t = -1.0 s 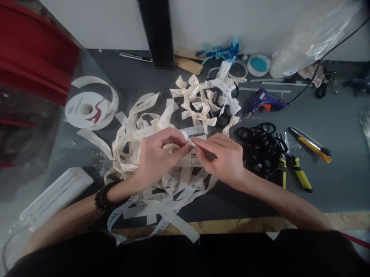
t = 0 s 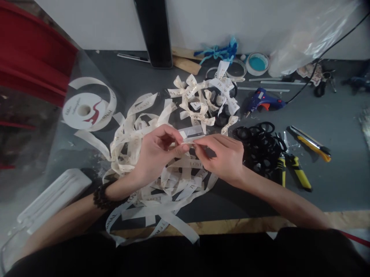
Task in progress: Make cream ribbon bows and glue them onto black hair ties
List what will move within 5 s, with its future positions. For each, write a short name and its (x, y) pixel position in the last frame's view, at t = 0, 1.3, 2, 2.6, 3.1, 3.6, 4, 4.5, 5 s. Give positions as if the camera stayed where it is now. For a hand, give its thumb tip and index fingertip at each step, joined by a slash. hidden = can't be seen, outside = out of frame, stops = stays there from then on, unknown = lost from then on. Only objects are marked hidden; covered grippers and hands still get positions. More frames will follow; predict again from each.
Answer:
cream ribbon bow: (188, 144) (188, 141) (190, 153) (192, 152) (190, 147) (189, 151) (190, 149) (195, 140) (196, 141)
left hand: (191, 150)/(182, 142) (191, 145)/(190, 135) (193, 154)/(188, 152) (191, 152)/(191, 153) (188, 148)/(188, 150) (185, 149)/(185, 154) (181, 134)/(186, 143) (191, 144)/(189, 139) (188, 139)/(185, 145)
right hand: (199, 143)/(195, 145) (198, 144)/(190, 144) (199, 144)/(195, 149) (200, 145)/(195, 148) (196, 146)/(186, 142) (185, 156)/(186, 137) (186, 156)/(189, 138) (192, 144)/(198, 130) (190, 146)/(199, 130)

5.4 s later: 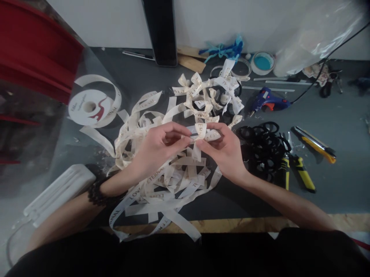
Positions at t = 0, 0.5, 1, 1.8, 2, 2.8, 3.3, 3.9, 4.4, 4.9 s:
cream ribbon bow: (201, 136) (195, 137) (193, 144) (194, 138) (200, 141) (207, 163) (202, 167) (204, 170) (204, 174) (205, 171)
blue hot glue gun: (269, 99) (269, 99) (269, 99) (269, 99) (269, 99) (279, 91) (262, 103) (229, 128) (227, 128) (254, 98)
left hand: (193, 138)/(190, 135) (187, 128)/(187, 125) (194, 143)/(192, 132) (192, 141)/(188, 129) (191, 143)/(197, 137) (194, 171)/(206, 187) (190, 172)/(196, 194) (187, 183)/(183, 205) (189, 177)/(191, 195) (188, 177)/(194, 199)
right hand: (195, 143)/(204, 128) (199, 138)/(205, 128) (200, 143)/(209, 121) (234, 111)/(233, 105) (273, 95)/(285, 84) (276, 101)/(285, 91) (256, 119)/(259, 102) (235, 138)/(234, 130) (231, 139)/(233, 128) (250, 116)/(256, 93)

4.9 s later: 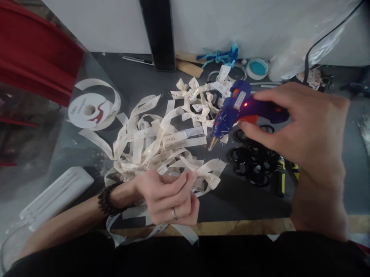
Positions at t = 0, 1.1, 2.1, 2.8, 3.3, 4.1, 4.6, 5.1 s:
blue hot glue gun: (243, 105) (263, 107) stops
black hair tie: hidden hidden (239, 130) (217, 138) (210, 157) (209, 163) (207, 164) (205, 163)
left hand: (185, 179)/(190, 201) (193, 191)/(195, 193) (199, 187)/(198, 190) (197, 184)/(196, 185) (194, 179)/(193, 185) (196, 180)/(194, 188) (194, 178)/(192, 190) (192, 172)/(195, 175)
right hand: (244, 120)/(250, 98) (262, 112)/(276, 104) (232, 132)/(229, 129) (213, 138)/(213, 137) (204, 159)/(205, 153) (196, 161)/(203, 158) (195, 161)/(202, 160) (195, 160)/(203, 161)

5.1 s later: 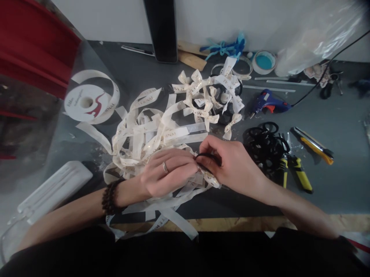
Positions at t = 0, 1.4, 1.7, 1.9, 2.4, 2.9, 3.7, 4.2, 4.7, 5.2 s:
cream ribbon bow: (205, 174) (200, 148) (200, 154) (200, 158) (204, 161) (196, 152) (192, 158) (196, 149) (198, 153) (193, 153)
black hair tie: (207, 160) (210, 144) (210, 146) (210, 148) (211, 161) (212, 157) (213, 152) hidden hidden hidden
left hand: (194, 169)/(197, 172) (196, 150)/(198, 138) (198, 157)/(197, 159) (201, 162)/(200, 161) (203, 166)/(192, 171) (200, 156)/(189, 161) (194, 160)/(188, 161) (196, 152)/(188, 158) (199, 153)/(199, 139) (188, 131)/(186, 137)
right hand: (197, 157)/(205, 158) (219, 135)/(220, 140) (217, 135)/(220, 139) (217, 131)/(222, 136) (235, 116)/(237, 113) (203, 148)/(207, 149) (211, 150)/(201, 156) (207, 155)/(199, 158) (205, 160)/(202, 160) (206, 149)/(209, 155)

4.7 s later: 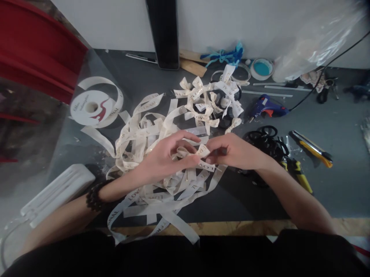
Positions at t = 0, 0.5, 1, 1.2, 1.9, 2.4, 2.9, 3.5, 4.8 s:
cream ribbon bow: (199, 156) (194, 156) (198, 143) (197, 139) (193, 143) (193, 141) stops
left hand: (200, 156)/(201, 143) (190, 135)/(188, 141) (175, 122)/(184, 128) (184, 132)/(183, 127) (187, 138)/(183, 137) (186, 136)/(182, 134) (185, 133)/(177, 139) (181, 130)/(177, 138) (181, 130)/(179, 130)
right hand: (206, 163)/(204, 163) (207, 152)/(210, 158) (213, 145)/(216, 150) (213, 143)/(221, 147) (213, 137)/(204, 142) (213, 135)/(205, 138) (210, 138)/(205, 141) (205, 144)/(205, 143) (209, 143)/(205, 142)

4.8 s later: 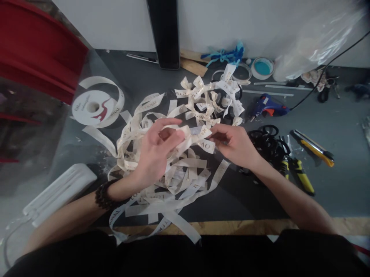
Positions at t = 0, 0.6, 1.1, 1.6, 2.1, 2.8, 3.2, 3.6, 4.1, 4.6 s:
cream ribbon bow: (196, 138) (194, 146) (206, 127) (219, 105) (229, 93) (206, 73) stops
black hair tie: hidden (195, 140) hidden hidden hidden (212, 77) stops
printed cream ribbon strip: hidden hidden hidden (185, 140) (201, 151) (198, 154) (200, 149) (198, 144) stops
left hand: (183, 129)/(181, 129) (183, 130)/(177, 132) (180, 129)/(184, 127) (181, 145)/(185, 147) (200, 154)/(199, 149) (204, 159)/(202, 154) (200, 152)/(198, 150) (195, 145)/(191, 144) (194, 144)/(195, 141) (193, 142)/(195, 141)
right hand: (210, 143)/(207, 141) (212, 143)/(205, 146) (219, 130)/(216, 128) (233, 112)/(232, 111) (237, 109)/(236, 110) (205, 149)/(205, 151) (227, 136)/(230, 140) (243, 130)/(243, 131) (208, 149)/(201, 138) (213, 141)/(204, 141)

